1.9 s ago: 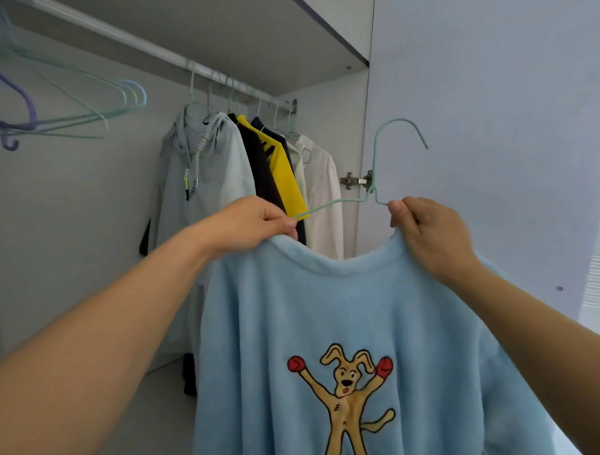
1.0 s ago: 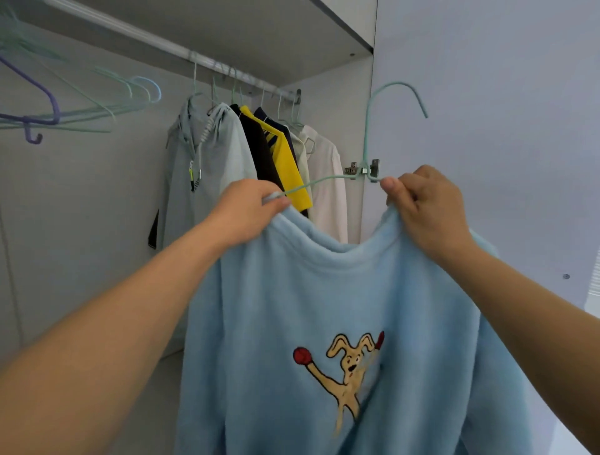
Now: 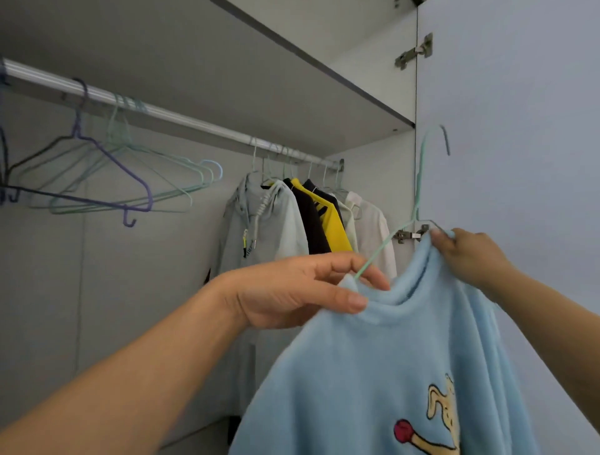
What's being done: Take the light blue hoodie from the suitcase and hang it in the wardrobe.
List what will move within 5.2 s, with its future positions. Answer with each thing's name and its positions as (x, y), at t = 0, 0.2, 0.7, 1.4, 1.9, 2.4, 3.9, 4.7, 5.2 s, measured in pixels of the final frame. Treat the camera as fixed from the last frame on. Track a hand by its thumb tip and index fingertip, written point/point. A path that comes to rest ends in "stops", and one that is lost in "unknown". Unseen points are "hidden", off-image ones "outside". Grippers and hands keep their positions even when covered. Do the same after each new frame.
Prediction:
light blue sweatshirt with cartoon dog: (394, 371) (397, 407) outside outside (340, 347) (258, 290) (228, 277) stops
mint green wire hanger: (414, 218) (424, 235) (474, 260) (503, 190) (302, 141) (227, 153) (195, 134) (204, 134) (204, 134)
light blue wire hanger: (214, 166) (214, 166) (214, 166) (214, 166) (214, 166) (214, 166) (214, 166) (138, 142) (189, 222)
left hand: (360, 308)/(383, 290) (442, 308)/(437, 282) (592, 292)/(542, 294) outside (379, 172)/(361, 187) (269, 166)/(269, 175) (215, 189)/(218, 194) (193, 204)/(194, 205) (201, 230)/(171, 226)
right hand: (432, 228)/(443, 251) (420, 260)/(422, 275) (584, 345)/(544, 329) outside (362, 189)/(362, 212) (277, 183)/(280, 190) (179, 136)/(188, 158) (217, 149)/(210, 157) (217, 189)/(218, 195)

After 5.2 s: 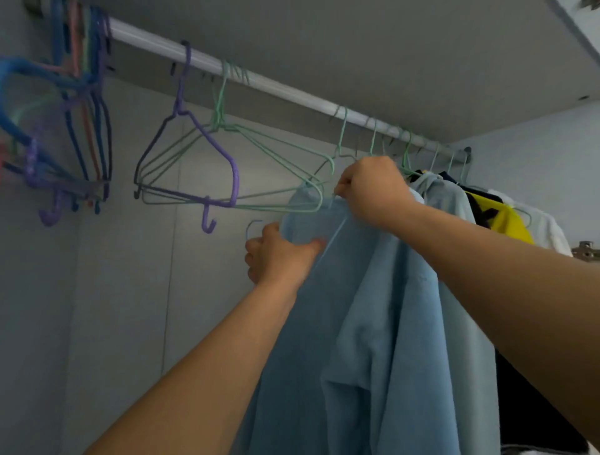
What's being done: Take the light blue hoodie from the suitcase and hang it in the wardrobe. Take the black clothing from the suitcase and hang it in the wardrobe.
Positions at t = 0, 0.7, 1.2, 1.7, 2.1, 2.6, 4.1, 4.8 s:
light blue wire hanger: (314, 225) (561, 289) hidden hidden hidden hidden hidden hidden
right hand: (345, 181)/(341, 189) outside unknown

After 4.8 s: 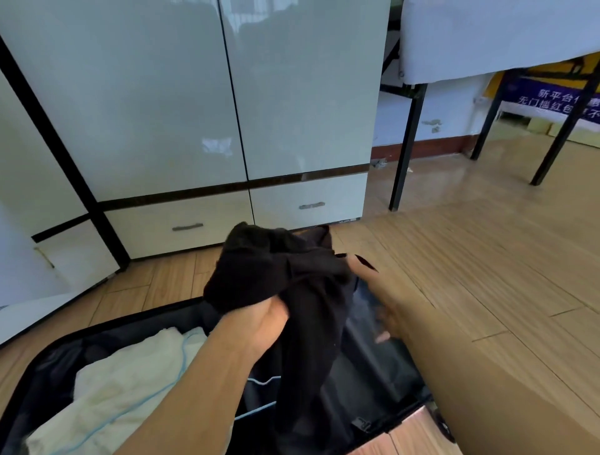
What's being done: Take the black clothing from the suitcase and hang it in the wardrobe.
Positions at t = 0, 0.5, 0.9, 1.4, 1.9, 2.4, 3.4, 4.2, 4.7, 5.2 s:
black garment: (295, 291) (357, 302) (340, 325) (307, 334) (315, 334) (334, 369) (355, 359) (321, 362) (348, 327) (350, 340)
left hand: (307, 287)/(323, 277) (291, 338)/(299, 333) (327, 332)/(300, 311) (259, 286)/(258, 252) (296, 275)/(287, 248) (324, 321)/(324, 295) (334, 326)/(326, 292) (304, 284)/(318, 294) (337, 316)/(319, 286) (289, 263)/(312, 260)
right hand: (342, 258)/(349, 277) (385, 276)/(377, 256) (360, 301)/(341, 271) (366, 311)/(380, 305) (347, 275)/(337, 265) (326, 285)/(313, 291) (344, 284)/(324, 293) (324, 327)/(328, 323) (347, 238)/(335, 241) (332, 268)/(338, 252)

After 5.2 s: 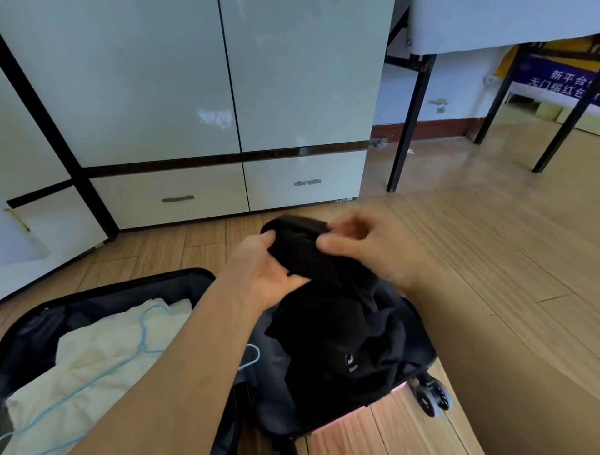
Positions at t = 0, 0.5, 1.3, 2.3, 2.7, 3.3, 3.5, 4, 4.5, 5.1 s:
black garment: (333, 314) (315, 311) (338, 298) (334, 305) (341, 305) (314, 300) (305, 301) (330, 295) (314, 323) (345, 271)
left hand: (275, 235)/(300, 233) (299, 217)/(292, 220) (276, 290)/(280, 274) (274, 263)/(238, 236) (308, 253)/(314, 253) (243, 224)/(265, 229) (261, 228)/(286, 233) (315, 269)/(307, 265) (315, 262)/(319, 247) (284, 288)/(289, 280)
right hand: (319, 240)/(326, 224) (318, 282)/(317, 277) (402, 216)/(413, 222) (342, 220)/(335, 225) (362, 207)/(357, 221) (335, 255)/(339, 234) (333, 231)/(333, 226) (386, 194)/(347, 212) (314, 305)/(315, 271) (393, 197)/(382, 188)

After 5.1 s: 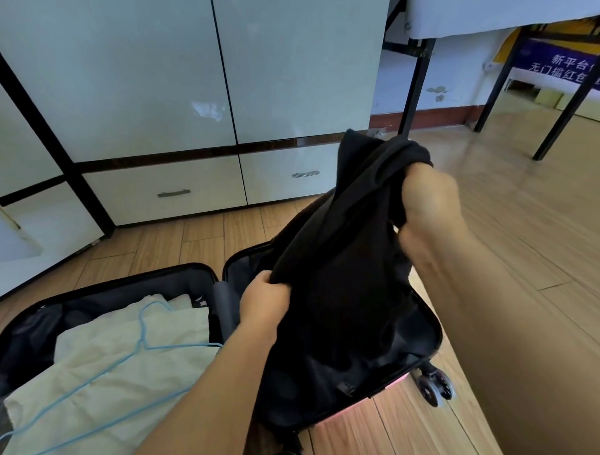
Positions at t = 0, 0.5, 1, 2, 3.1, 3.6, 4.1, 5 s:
black garment: (347, 263) (321, 338) (346, 286) (317, 301) (303, 293) (313, 304) (308, 303) (337, 304)
left hand: (284, 281)/(289, 274) (296, 227)/(311, 239) (286, 270)/(263, 254) (287, 237)/(284, 239) (250, 234)/(260, 238) (306, 232)/(272, 241) (257, 255)/(246, 232) (304, 287)/(287, 242)
right hand: (395, 185)/(384, 176) (304, 295)/(312, 258) (355, 228)/(350, 229) (338, 234)/(338, 206) (396, 215)/(411, 208) (347, 222)/(342, 232) (428, 254)/(425, 251) (351, 241)/(331, 233)

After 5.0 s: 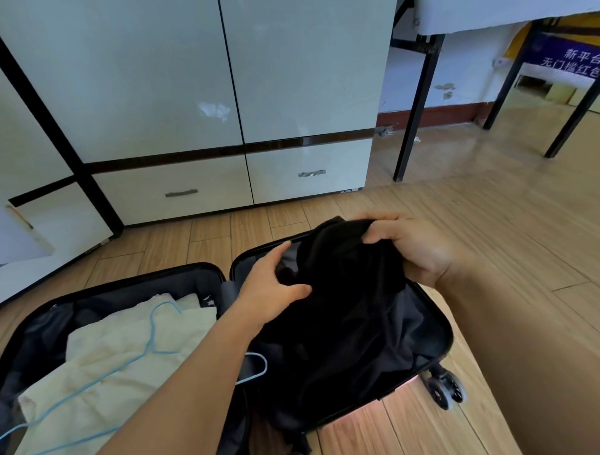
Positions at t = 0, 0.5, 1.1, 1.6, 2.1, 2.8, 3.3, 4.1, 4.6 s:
light blue wire hanger: (150, 350) (150, 350) (150, 350) (150, 350) (150, 350) (150, 350) (153, 342) (264, 270) (242, 253)
black garment: (347, 305) (336, 306) (319, 305) (332, 296) (304, 310) (327, 314) (327, 322) stops
left hand: (313, 288)/(295, 241) (274, 250)/(281, 240) (279, 250)/(285, 232) (328, 205)/(348, 205) (291, 223)/(301, 224) (230, 297)/(232, 309) (245, 317)/(248, 321) (263, 246)/(227, 230) (242, 242)/(248, 259)
right hand: (361, 241)/(341, 233) (364, 241)/(369, 213) (322, 353)/(347, 333) (316, 269)/(308, 269) (331, 260)/(324, 250) (360, 234)/(358, 243) (339, 246)/(354, 261) (333, 236)/(327, 238) (360, 236)/(353, 236)

